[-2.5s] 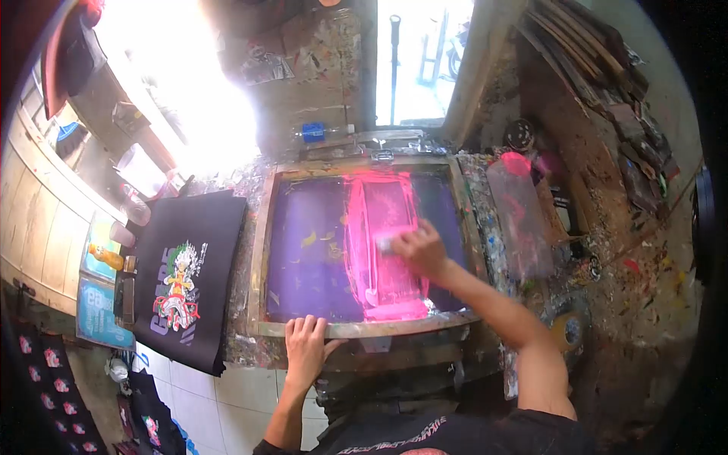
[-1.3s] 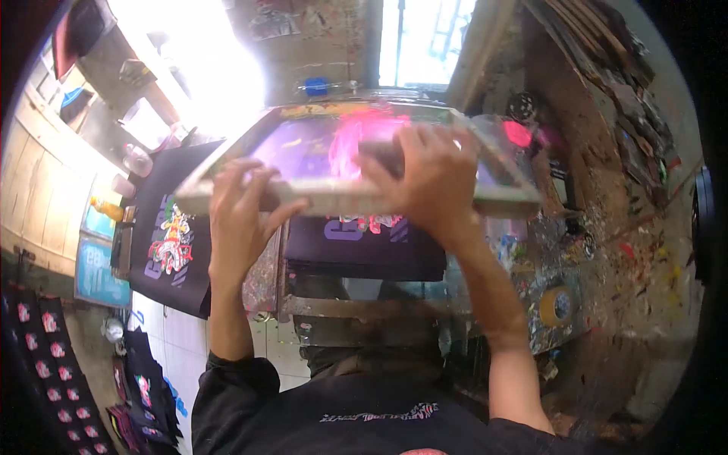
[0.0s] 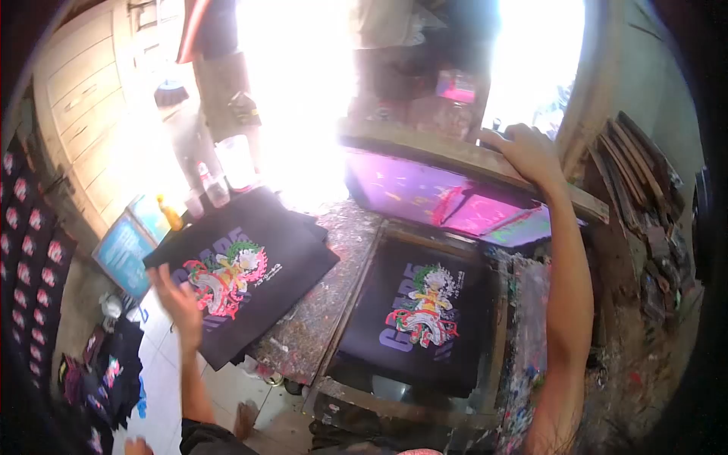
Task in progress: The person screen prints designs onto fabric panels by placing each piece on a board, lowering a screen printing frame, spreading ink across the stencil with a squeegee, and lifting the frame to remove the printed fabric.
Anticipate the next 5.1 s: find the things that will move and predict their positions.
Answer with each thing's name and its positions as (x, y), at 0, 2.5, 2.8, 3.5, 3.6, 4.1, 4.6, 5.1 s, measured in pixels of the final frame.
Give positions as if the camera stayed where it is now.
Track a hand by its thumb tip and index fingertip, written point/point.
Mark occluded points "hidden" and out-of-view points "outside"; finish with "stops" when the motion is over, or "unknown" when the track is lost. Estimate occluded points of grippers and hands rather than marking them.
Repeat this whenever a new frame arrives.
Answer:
wooden screen printing frame: (461, 196) hidden hidden (425, 312) (419, 309) (413, 301) (428, 311) (480, 268)
small squeegee: (496, 139) hidden hidden (433, 353) (420, 362) (446, 245) (423, 359) (462, 282)
clear film with pink print: (528, 318) (528, 318) (537, 320) (544, 321) stops
black printed fabric panel: (419, 309) hidden hidden hidden hidden hidden hidden (454, 323)

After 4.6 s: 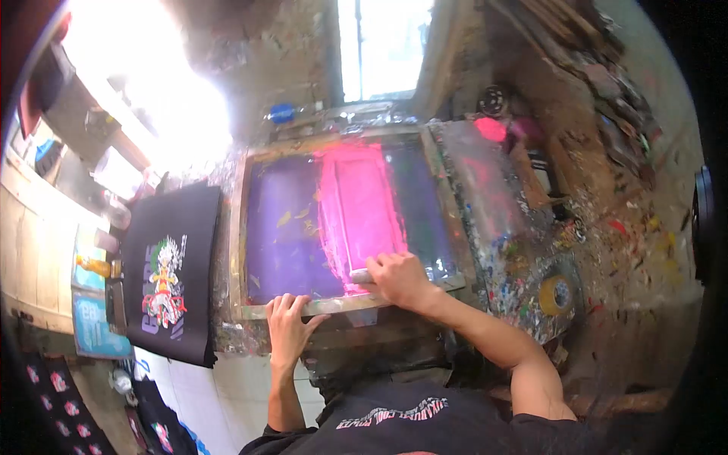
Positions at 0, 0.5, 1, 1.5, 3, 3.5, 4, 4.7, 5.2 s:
wooden screen printing frame: (347, 222) (358, 160) (320, 81) (290, 86) (331, 72) (313, 80) (319, 80) (327, 78) (343, 224)
small squeegee: (366, 275) (355, 181) (334, 13) (328, 15) hidden hidden hidden hidden (363, 258)
clear film with pink print: (483, 184) (483, 184) (483, 184) (483, 184) (483, 184) (483, 184) (483, 184) (405, 193) (488, 187)
black printed fabric panel: hidden (368, 233) (351, 220) (266, 273) (88, 304) (88, 304) hidden hidden hidden
black printed fabric panel: hidden hidden hidden (363, 235) (352, 218) stops
left hand: (326, 316)/(308, 300) (307, 272)/(289, 254) (317, 296)/(323, 288) (227, 315)/(219, 298) (369, 288)/(350, 254) (368, 290)/(345, 255) unknown
right hand: (361, 286)/(379, 268) (322, 141)/(368, 116) (300, 13)/(356, 18) (302, 20)/(362, 22) outside outside unknown

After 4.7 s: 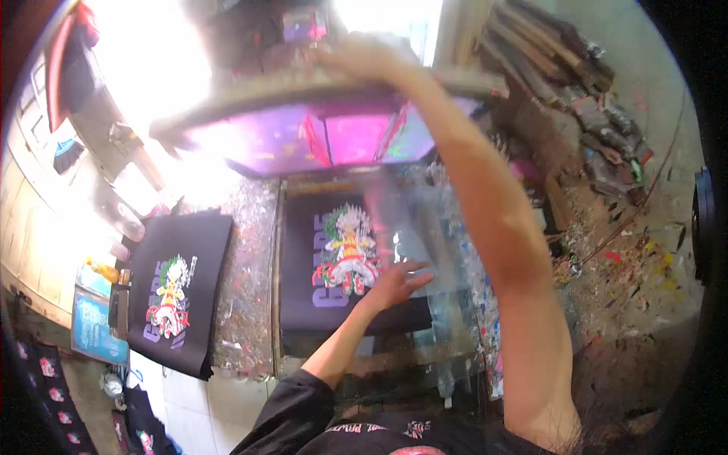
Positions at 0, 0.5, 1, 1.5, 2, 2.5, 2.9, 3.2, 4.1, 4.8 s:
wooden screen printing frame: (330, 127) (340, 257) (333, 255) (334, 257) (339, 249) (312, 138) (303, 134) (307, 138) (326, 123) (322, 125)
small squeegee: hidden (355, 289) (351, 210) (359, 257) (355, 288) (328, 59) hidden hidden hidden hidden
clear film with pink print: (404, 233) (482, 227) stops
black printed fabric panel: (350, 256) (350, 256) (350, 256) (350, 256) (350, 256) (351, 257) (274, 308) (182, 310) (179, 303) (179, 303)
black printed fabric panel: hidden hidden hidden hidden hidden hidden (215, 335) (215, 335) (347, 255) (347, 255)
left hand: (410, 276)/(397, 248) (297, 330)/(283, 316) (315, 342)/(297, 329) (316, 344)/(299, 327) (293, 315)/(270, 300) (311, 323)/(314, 310) (212, 339)/(192, 319) (145, 354)/(121, 341) (355, 329)/(339, 299) (355, 327)/(338, 297)
right hand: (305, 83)/(326, 54) (344, 294)/(363, 278) (345, 221)/(353, 211) (348, 265)/(366, 251) (344, 289)/(370, 274) (320, 58)/(361, 57) (328, 36)/(369, 42) (347, 51)/(364, 45) (294, 55)/(309, 45) (306, 48)/(344, 25)

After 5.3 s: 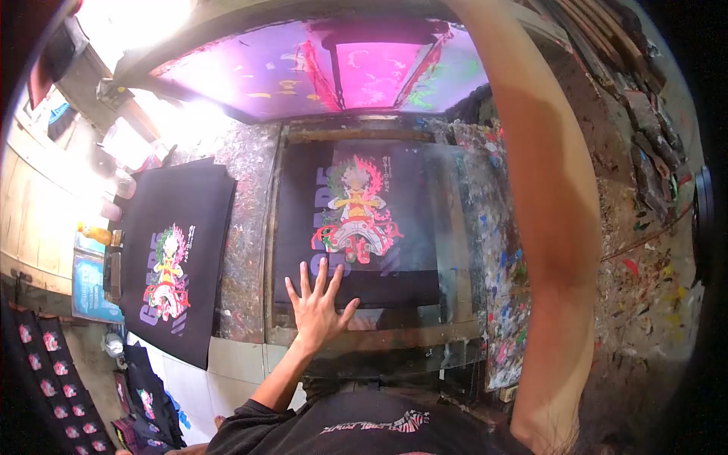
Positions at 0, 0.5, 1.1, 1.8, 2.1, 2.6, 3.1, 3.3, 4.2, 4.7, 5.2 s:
wooden screen printing frame: hidden hidden (347, 199) (344, 216) (340, 216) (359, 228) (332, 95) (337, 68) (312, 64) (327, 67) (335, 52)
small squeegee: hidden hidden hidden (365, 134) (363, 176) (371, 285) (355, 7) hidden hidden hidden hidden
black printed fabric panel: hidden hidden (359, 300) hidden hidden hidden (353, 224) (346, 230) (167, 273) (183, 267) (183, 267)

